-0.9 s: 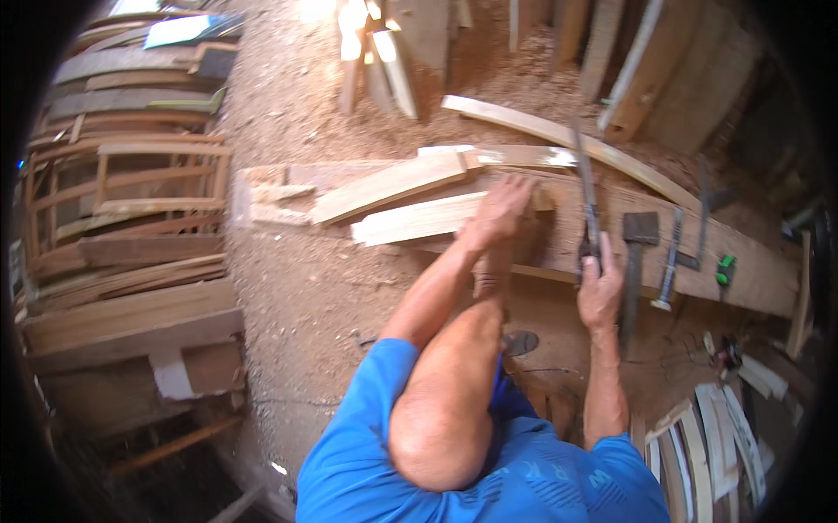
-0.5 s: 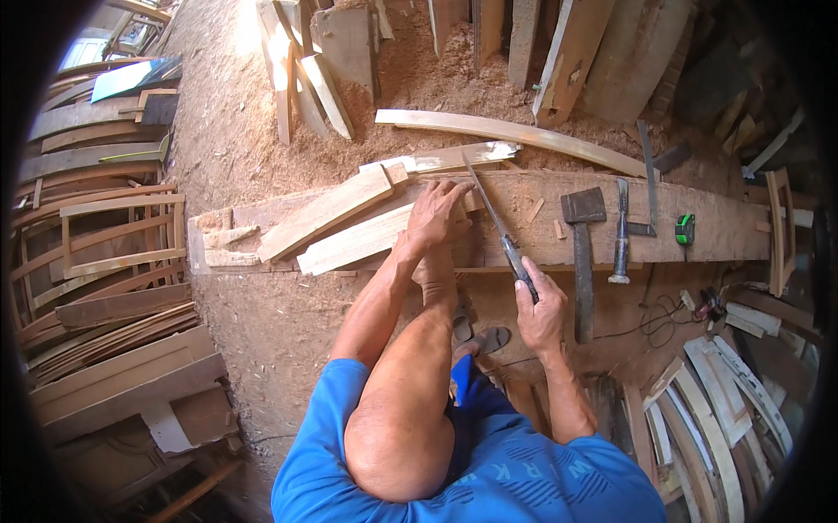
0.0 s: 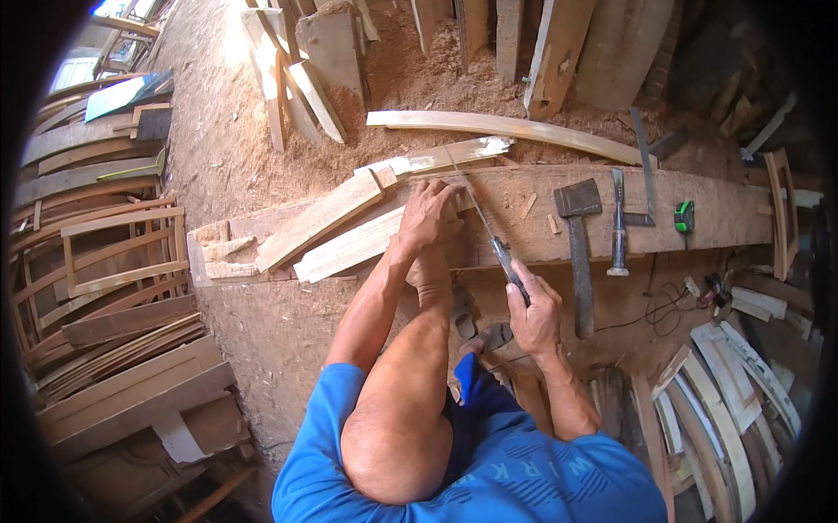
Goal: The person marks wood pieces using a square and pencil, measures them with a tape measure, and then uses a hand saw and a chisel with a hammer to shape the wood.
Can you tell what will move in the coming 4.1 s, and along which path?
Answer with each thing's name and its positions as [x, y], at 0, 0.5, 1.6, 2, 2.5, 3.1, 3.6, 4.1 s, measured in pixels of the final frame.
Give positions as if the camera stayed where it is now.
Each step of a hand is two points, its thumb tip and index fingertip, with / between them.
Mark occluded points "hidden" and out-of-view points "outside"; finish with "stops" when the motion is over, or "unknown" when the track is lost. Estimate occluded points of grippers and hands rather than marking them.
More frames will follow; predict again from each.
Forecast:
hand saw with dark handle: [488, 228] [481, 208] [478, 226] [486, 247] [475, 219] [468, 171] [472, 193] [478, 219]
right hand: [512, 286]/[515, 260] [502, 262]/[503, 237] [501, 269]/[503, 247] [503, 290]/[504, 268] [499, 268]/[503, 243] [481, 218]/[482, 199] [492, 244]/[494, 223] [499, 268]/[502, 246]

